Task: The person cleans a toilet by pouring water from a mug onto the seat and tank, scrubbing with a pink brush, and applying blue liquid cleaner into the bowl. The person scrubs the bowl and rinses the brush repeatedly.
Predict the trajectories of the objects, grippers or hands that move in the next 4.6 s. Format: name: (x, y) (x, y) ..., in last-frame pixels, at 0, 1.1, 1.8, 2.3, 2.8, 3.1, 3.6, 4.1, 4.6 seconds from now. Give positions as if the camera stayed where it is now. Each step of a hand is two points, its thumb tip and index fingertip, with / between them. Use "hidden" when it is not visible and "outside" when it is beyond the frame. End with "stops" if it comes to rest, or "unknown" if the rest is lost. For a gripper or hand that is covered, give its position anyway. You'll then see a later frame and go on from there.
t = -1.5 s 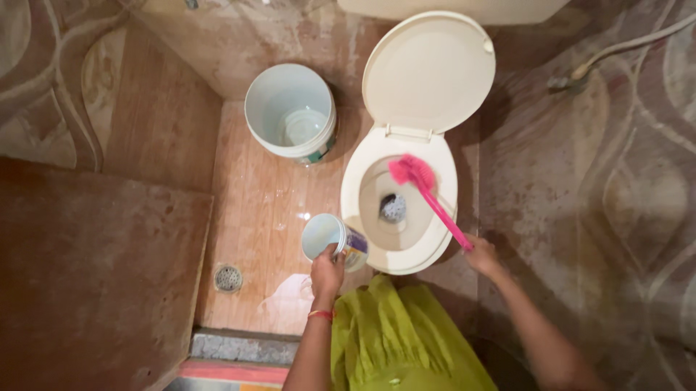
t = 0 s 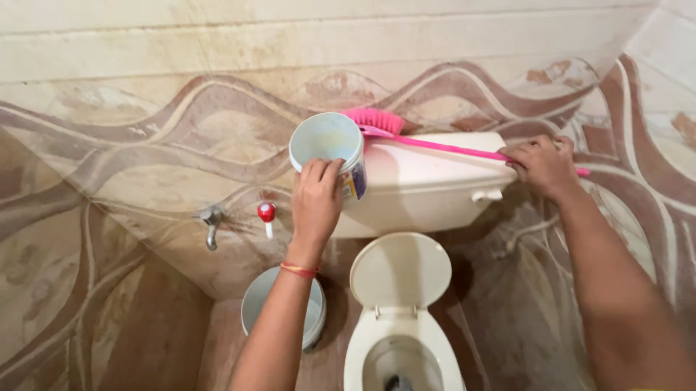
pink toilet brush: (430, 144) (464, 157) (464, 157) (464, 157) (464, 157) (464, 157) (464, 157) hidden hidden
pale plastic mug with yellow label: (328, 154) (436, 128) (483, 211) (483, 211) (483, 211) (483, 211) (483, 211) hidden hidden
red bottle cap: hidden hidden hidden hidden hidden hidden (598, 365) outside outside
left hand: (342, 179)/(340, 162) (441, 167)/(443, 133) (593, 257)/(623, 213) unknown
right hand: (512, 165)/(504, 152) (464, 179)/(469, 153) (626, 272)/(671, 226) unknown

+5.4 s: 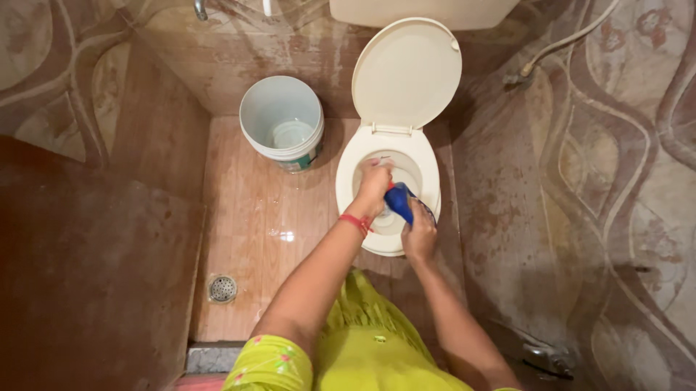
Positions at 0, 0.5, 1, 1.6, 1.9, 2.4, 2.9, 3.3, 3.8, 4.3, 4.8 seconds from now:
blue toilet cleaner bottle: (402, 203) (415, 202) (435, 236) (431, 191) (460, 224) (431, 196) (467, 232) (429, 198) (463, 191) (488, 215) (577, 199)
red bottle cap: (389, 186) (393, 183) (349, 183) (332, 190) (343, 191) (347, 193) (350, 190) (346, 188) (380, 178) (457, 176) (464, 113)
left hand: (390, 164)/(378, 160) (401, 162)/(383, 179) (348, 161)/(345, 183) (329, 167)/(326, 186) (337, 170)/(335, 188) (340, 174)/(340, 192) (343, 171)/(344, 187) (339, 170)/(339, 189) (375, 164)/(376, 170) (480, 185)/(482, 153) (566, 168)/(584, 142)
right hand: (412, 219)/(413, 197) (420, 219)/(427, 197) (442, 240)/(435, 233) (433, 195)/(437, 189) (450, 222)/(457, 214) (433, 196)/(433, 191) (456, 228)/(463, 223) (432, 199)/(432, 193) (463, 201)/(472, 191) (492, 230)/(503, 216) (573, 219)/(595, 208)

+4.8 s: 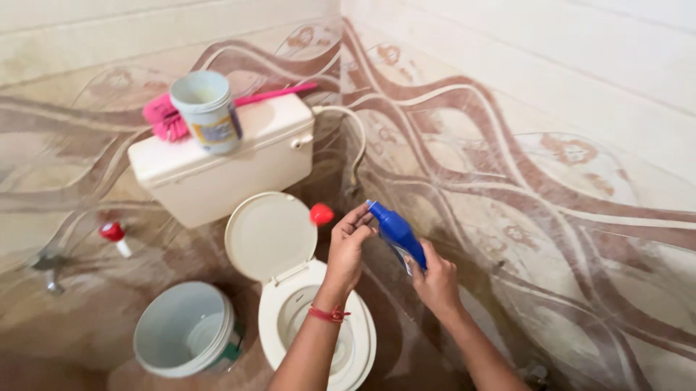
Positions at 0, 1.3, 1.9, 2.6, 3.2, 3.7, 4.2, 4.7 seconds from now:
blue toilet cleaner bottle: (400, 239) (266, 304) (219, 336) (221, 341) (220, 340) (273, 317) (375, 320) (383, 336)
red bottle cap: (321, 214) hidden (284, 298) (284, 298) (284, 298) (284, 298) (284, 298) hidden
left hand: (369, 225)/(372, 202) (270, 314)/(260, 299) (231, 338)/(224, 334) (234, 340)/(229, 336) (234, 340)/(227, 334) (272, 327)/(266, 316) (288, 317)/(288, 313) (286, 319)/(284, 312)
right hand: (407, 254)/(416, 238) (287, 300)/(284, 289) (302, 313)/(304, 310) (298, 318)/(302, 307) (299, 317)/(302, 307) (295, 314)/(295, 303) (364, 329)/(372, 323) (373, 342)/(384, 337)

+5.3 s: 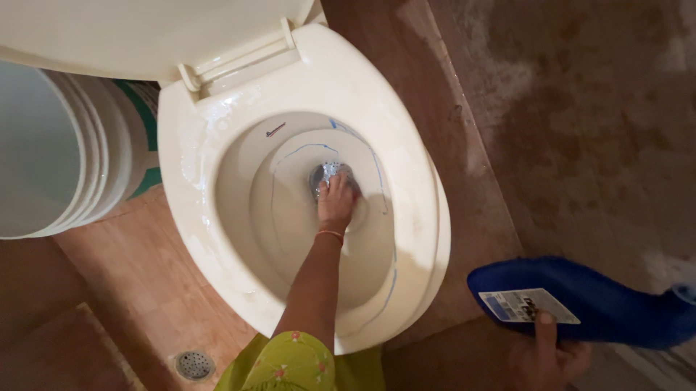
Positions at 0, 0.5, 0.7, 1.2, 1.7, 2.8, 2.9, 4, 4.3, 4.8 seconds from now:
blue toilet cleaner bottle: (576, 303) outside outside outside hidden hidden hidden hidden hidden hidden
red bottle cap: hidden (403, 242) (429, 259) (540, 377) hidden hidden hidden outside outside outside
left hand: (349, 196)/(346, 184) (395, 242)/(392, 224) (425, 252)/(418, 233) (489, 297)/(473, 267) outside/(531, 356) (229, 374)/(168, 215) (172, 325)/(104, 173) outside (52, 165)/(14, 109) outside
right hand: (546, 311)/(569, 303) (661, 366)/(692, 342) outside (657, 377)/(684, 340) (659, 384)/(695, 355) (513, 206)/(597, 46) (487, 149)/outside unknown

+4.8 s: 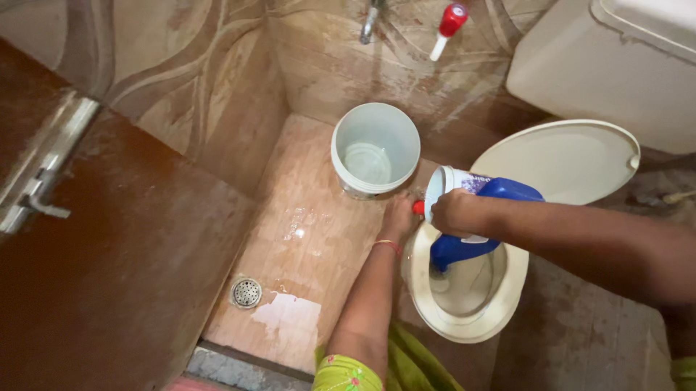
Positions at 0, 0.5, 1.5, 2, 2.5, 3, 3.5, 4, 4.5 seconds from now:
pale plastic mug with yellow label: (455, 191) (450, 175) (660, 66) outside outside outside (564, 241) (656, 235) (662, 142)
blue toilet cleaner bottle: (482, 225) (478, 208) outside outside outside outside outside outside outside
red bottle cap: (419, 207) (409, 190) (468, 174) (474, 193) (469, 197) (503, 185) (538, 179) outside outside
left hand: (423, 211)/(425, 199) (408, 195)/(410, 180) (477, 179)/(467, 165) (483, 200)/(475, 181) (478, 203)/(470, 184) (512, 192)/(510, 171) (550, 186)/(543, 167) outside outside
right hand: (462, 229)/(450, 224) (446, 217)/(440, 211) outside outside outside outside (582, 259)/(590, 251) (687, 227)/outside outside

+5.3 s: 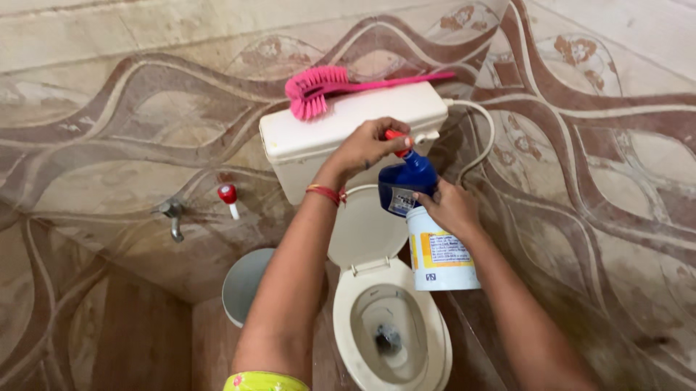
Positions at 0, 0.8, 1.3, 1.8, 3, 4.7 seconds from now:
pale plastic mug with yellow label: (443, 250) (436, 304) (434, 311) (428, 313) (465, 302) outside
blue toilet cleaner bottle: (408, 185) (408, 241) (408, 247) (407, 249) (440, 309) hidden
red bottle cap: (399, 142) (406, 214) (389, 229) (397, 232) (470, 284) hidden
left hand: (411, 145)/(411, 137) (409, 215)/(400, 193) (407, 222)/(382, 211) (408, 228)/(392, 247) (431, 313)/(434, 285) outside
right hand: (414, 196)/(429, 189) (415, 251)/(428, 244) (414, 258)/(425, 249) (414, 261)/(425, 259) (456, 283)/(456, 271) unknown

